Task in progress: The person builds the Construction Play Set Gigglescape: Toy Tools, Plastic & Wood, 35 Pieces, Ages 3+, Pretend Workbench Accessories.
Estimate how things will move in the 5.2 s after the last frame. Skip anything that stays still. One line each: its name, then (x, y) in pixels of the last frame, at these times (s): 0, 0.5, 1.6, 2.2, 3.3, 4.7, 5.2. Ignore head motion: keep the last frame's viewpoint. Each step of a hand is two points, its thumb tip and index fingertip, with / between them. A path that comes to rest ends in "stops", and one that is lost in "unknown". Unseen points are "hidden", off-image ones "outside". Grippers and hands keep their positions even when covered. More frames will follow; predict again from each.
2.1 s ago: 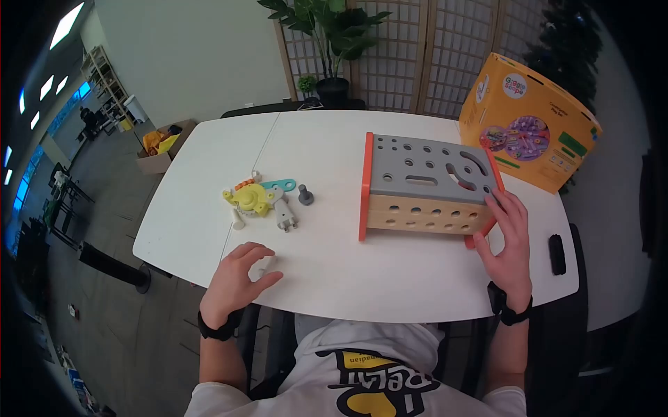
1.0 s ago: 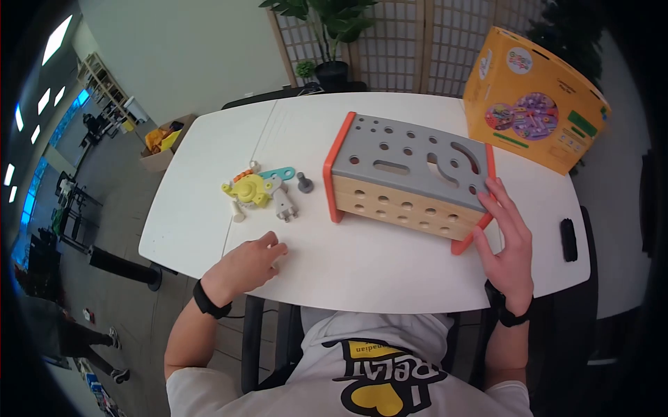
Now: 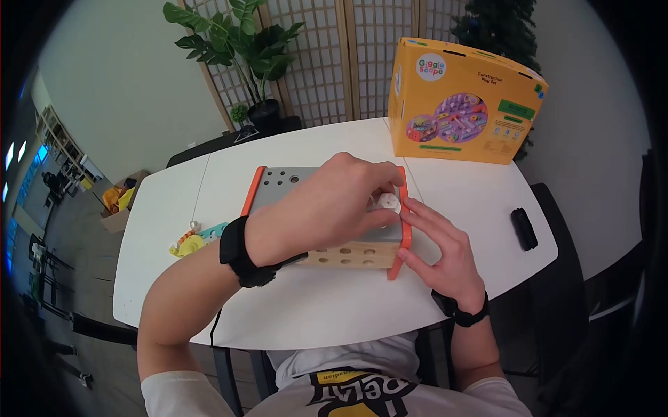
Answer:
wooden toy toolbox with red ends: (332, 221) (331, 223) (331, 222) (333, 224) (322, 224) (312, 222) (313, 224)
white toy bolt: (388, 204) (386, 218) (389, 217) (390, 211) (389, 210) hidden hidden
left hand: (390, 215)/(392, 195) (391, 208)/(381, 200) (387, 213)/(394, 210) (394, 215)/(397, 205) (390, 219)/(392, 203) (375, 220)/(372, 207) (374, 225)/(377, 211)
right hand: (403, 251)/(404, 214) (403, 251)/(404, 215) (403, 251)/(405, 214) (403, 253)/(404, 215) (409, 247)/(404, 199) (402, 243)/(398, 202) (403, 242)/(399, 202)

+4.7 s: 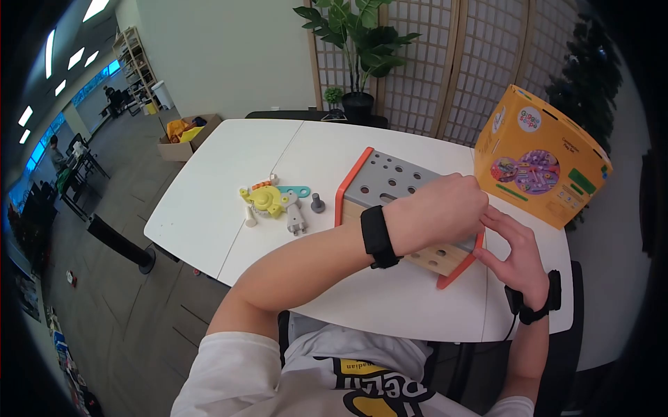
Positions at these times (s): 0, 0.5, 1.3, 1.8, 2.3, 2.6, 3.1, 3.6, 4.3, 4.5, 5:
left hand: (465, 226)/(464, 215) (462, 231)/(466, 220) (454, 229)/(465, 219) (458, 235)/(466, 226) (464, 235)/(467, 224) (476, 242)/(481, 229) (465, 238)/(462, 230) (461, 249)/(465, 246) (451, 240)/(461, 235) (449, 241)/(462, 228) (335, 204)/(335, 187)

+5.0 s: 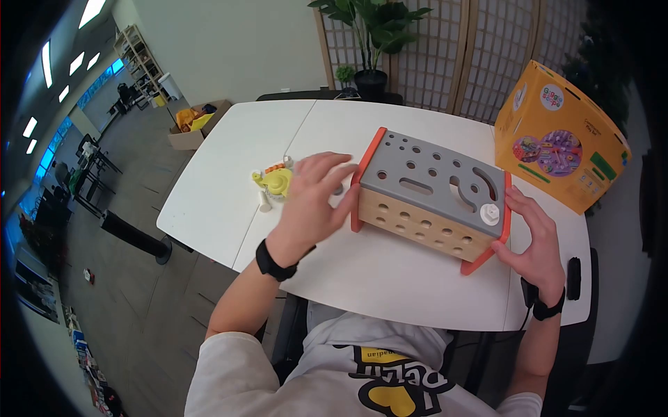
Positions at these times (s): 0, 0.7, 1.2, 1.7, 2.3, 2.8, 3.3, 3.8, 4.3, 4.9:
gray toy bolt: (338, 190) (338, 190) (315, 163) (412, 244) (429, 245) (438, 237) (430, 192) stops
left hand: (354, 186)/(354, 168) (321, 182)/(321, 168) (311, 160)/(312, 154) (417, 250)/(410, 241) (435, 259)/(429, 240) (431, 248)/(411, 232) (357, 262)/(362, 228) (362, 255)/(361, 189) (360, 209)/(356, 166) (357, 239)/(356, 166)
right hand: (499, 245)/(508, 204) (494, 246)/(506, 200) (490, 251)/(507, 202) (478, 254)/(501, 215) (479, 252)/(501, 216) (489, 248)/(505, 206) (471, 289)/(476, 251) (488, 271)/(502, 217) (514, 235)/(510, 202) (484, 255)/(495, 209)

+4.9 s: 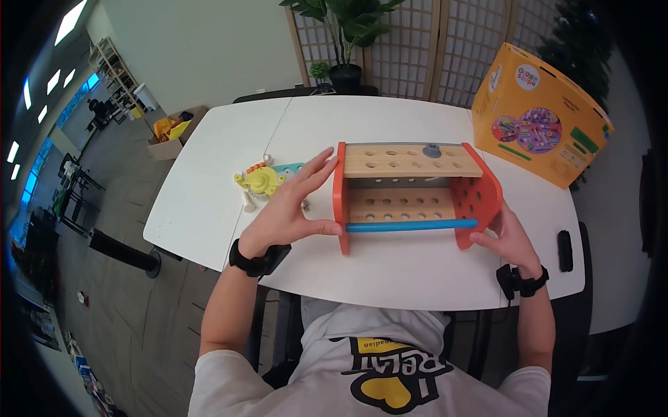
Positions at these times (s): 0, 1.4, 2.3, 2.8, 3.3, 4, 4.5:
gray toy nut: hidden hidden (270, 183) (270, 183) (270, 183) (422, 161) (444, 158)
yellow-green animal-shaped toy tool: (260, 181) (260, 183) (219, 177) (225, 187) stops
light gray animal-shaped toy wrench: (296, 192) (296, 192) (236, 143) (242, 165) stops
left hand: (344, 228)/(336, 156) (279, 196)/(289, 169) (227, 155)/(221, 143) (229, 172)/(222, 168) (273, 189)/(269, 183) (414, 178)/(420, 158) (399, 169)/(403, 152)
right hand: (472, 234)/(478, 188) (494, 160)/(485, 142) (494, 160)/(486, 142) (496, 159)/(486, 143) (488, 154)/(474, 139) (449, 178)/(439, 154) (452, 167)/(446, 153)

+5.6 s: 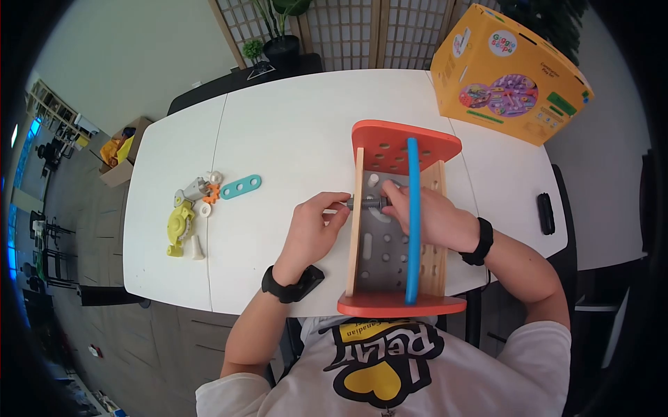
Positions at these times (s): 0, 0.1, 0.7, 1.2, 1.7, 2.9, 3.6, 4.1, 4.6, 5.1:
right hand: (390, 213)/(395, 198) (384, 210)/(393, 196) (382, 210)/(387, 199) (381, 210)/(388, 200) (377, 209)/(382, 209) (379, 206)/(384, 203) (377, 211)/(386, 211) (373, 209)/(381, 213) (373, 212)/(380, 213) (371, 204)/(382, 210)

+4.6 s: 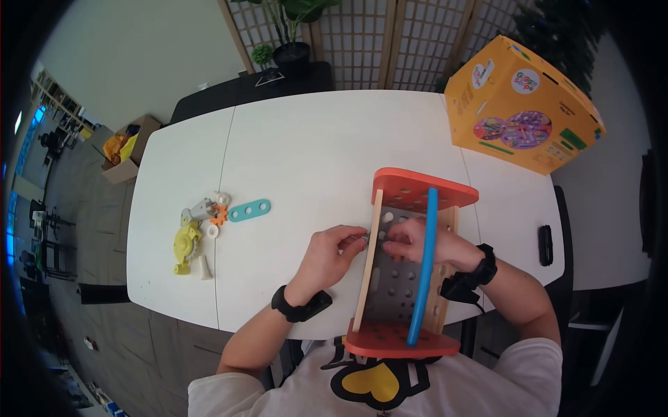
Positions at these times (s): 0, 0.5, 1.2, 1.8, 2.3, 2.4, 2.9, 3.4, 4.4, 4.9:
right hand: (382, 249)/(388, 248) (381, 242)/(390, 245) (382, 242)/(387, 241) (384, 231)/(387, 234) (383, 238)/(387, 238) (384, 239)/(387, 238) (383, 239)/(386, 238) (383, 242)/(387, 240) (378, 250)/(386, 244) (379, 244)/(388, 248)

